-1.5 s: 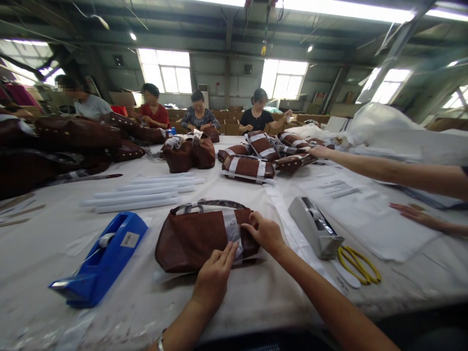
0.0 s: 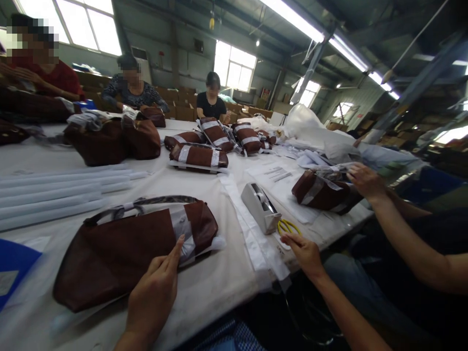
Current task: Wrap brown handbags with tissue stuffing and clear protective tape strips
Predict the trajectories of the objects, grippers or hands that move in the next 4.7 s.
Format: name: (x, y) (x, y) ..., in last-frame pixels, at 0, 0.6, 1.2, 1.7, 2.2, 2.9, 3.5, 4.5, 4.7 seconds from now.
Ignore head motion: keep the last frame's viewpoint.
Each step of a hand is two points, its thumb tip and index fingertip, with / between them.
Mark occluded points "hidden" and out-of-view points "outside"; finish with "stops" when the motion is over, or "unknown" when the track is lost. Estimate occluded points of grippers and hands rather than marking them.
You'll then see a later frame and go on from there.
brown leather handbag: (137, 253) (141, 250) (141, 247) (143, 245) (138, 246) (149, 244) (143, 239) (138, 232) (141, 233)
piece of clear tape: (281, 234) (189, 252) (178, 239) (182, 229) (180, 234) hidden hidden hidden hidden
left hand: (167, 268)/(180, 239) (168, 271)/(173, 237) (165, 271)/(171, 238) (167, 268)/(174, 237) (166, 267)/(178, 240) (82, 321)/(118, 281) (94, 312)/(112, 280) (104, 289)/(107, 263) (108, 289)/(112, 265)
right hand: (282, 237)/(281, 235) (192, 261)/(195, 256) (182, 236)/(187, 231) (178, 224)/(182, 212) (181, 228)/(167, 220) (187, 266)/(168, 255) (165, 272)/(171, 263) (248, 238)/(243, 228) (260, 239)/(256, 231)

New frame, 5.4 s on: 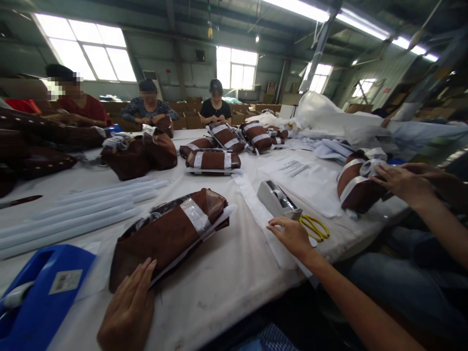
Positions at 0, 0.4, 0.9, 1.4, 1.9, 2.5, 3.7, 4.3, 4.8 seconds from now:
brown leather handbag: (169, 235) (168, 236) (167, 237) (162, 231) (158, 224) (149, 199) (204, 246) (198, 245) (198, 244)
white tissue strip: (260, 216) (252, 216) (253, 208) (234, 235) (212, 252) (185, 247) hidden hidden hidden
left hand: (147, 285)/(150, 264) (146, 285)/(149, 264) (146, 285)/(149, 264) (140, 280)/(136, 259) (130, 276)/(121, 256) (114, 259)/(91, 245) (180, 290)/(192, 273) (177, 285)/(188, 270) (179, 285)/(187, 273)
right hand: (269, 225)/(268, 227) (257, 234)/(255, 236) (256, 217)/(262, 220) (228, 266)/(224, 265) (216, 277)/(214, 255) (176, 249)/(171, 228) (191, 221)/(191, 222) (178, 227)/(176, 228) (177, 229)/(175, 232)

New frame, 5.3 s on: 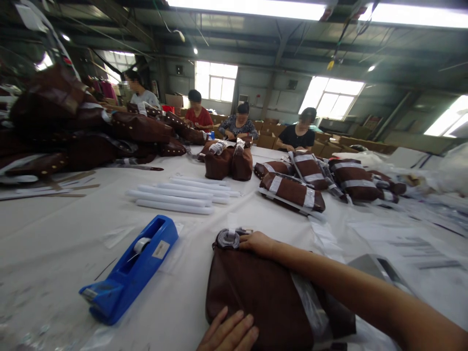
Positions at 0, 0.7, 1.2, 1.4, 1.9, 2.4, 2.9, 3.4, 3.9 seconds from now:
brown leather handbag: (271, 297) (274, 302) (270, 299) (270, 305) (270, 303) (270, 301) (269, 303) (270, 303) (279, 302)
white tissue strip: hidden (243, 236) (243, 237) (245, 235) (255, 244) (252, 245) (248, 239) (250, 230) hidden
right hand: (242, 251)/(233, 253) (248, 245)/(245, 244) (239, 237)/(249, 250) (243, 227)/(240, 231) (248, 257)/(249, 247) (261, 252)/(258, 258) (243, 242)/(236, 240) (241, 235)/(237, 234) unknown

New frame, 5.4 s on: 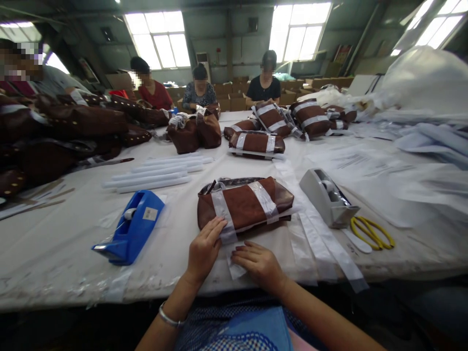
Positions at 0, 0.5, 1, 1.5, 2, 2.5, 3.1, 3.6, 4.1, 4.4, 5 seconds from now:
piece of clear tape: hidden hidden hidden hidden hidden hidden hidden (344, 196) (356, 203) (353, 221) (306, 227)
left hand: (215, 236)/(226, 221) (219, 238)/(229, 226) (219, 240)/(230, 229) (221, 243)/(231, 234) (221, 246)/(225, 238) (224, 236)/(219, 223) (224, 234)/(226, 223) (226, 236)/(226, 222) (225, 237)/(229, 223) (224, 237)/(229, 224) (224, 232)/(221, 215)
right hand: (241, 261)/(231, 260) (244, 275)/(231, 271) (241, 268)/(233, 268) (243, 267)/(233, 266) (235, 233)/(227, 232) (229, 224)/(234, 228) (241, 212)/(243, 209) (346, 195)/(346, 200) (369, 202)/(365, 204) (355, 222)/(353, 225) (320, 231)/(303, 226)

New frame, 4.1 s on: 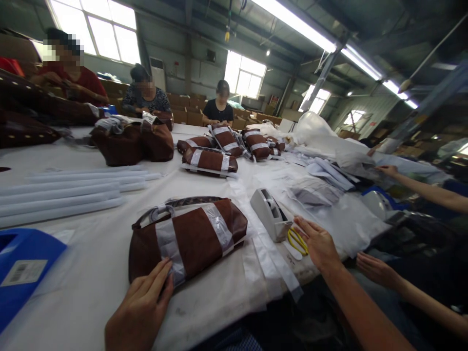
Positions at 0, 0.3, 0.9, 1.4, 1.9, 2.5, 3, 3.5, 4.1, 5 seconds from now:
brown leather handbag: (189, 239) (187, 241) (188, 241) (182, 239) (183, 243) (189, 241) (195, 240) (187, 253) (187, 272) (183, 274)
white tissue strip: (169, 249) (169, 249) (168, 249) (165, 251) (162, 259) (166, 251) (171, 253) (143, 277) (128, 299) (137, 293)
piece of clear tape: (292, 221) (290, 236) (258, 253) (168, 271) (167, 255) (168, 248) hidden hidden hidden hidden
left hand: (169, 284)/(176, 261) (167, 285)/(177, 263) (168, 276)/(166, 252) (166, 276)/(152, 248) (164, 277)/(152, 249) (164, 276)/(163, 253) (139, 253)/(124, 243) (104, 263)/(102, 237) (88, 274)/(93, 259) (198, 236)/(197, 237)
right hand: (300, 220)/(297, 221) (292, 238)/(290, 239) (269, 255)/(256, 253) (173, 277)/(179, 275) (166, 251)/(173, 243) (173, 240)/(164, 226) (229, 214)/(233, 202) (243, 220)/(239, 207) (244, 236)/(241, 219) (206, 237)/(206, 231)

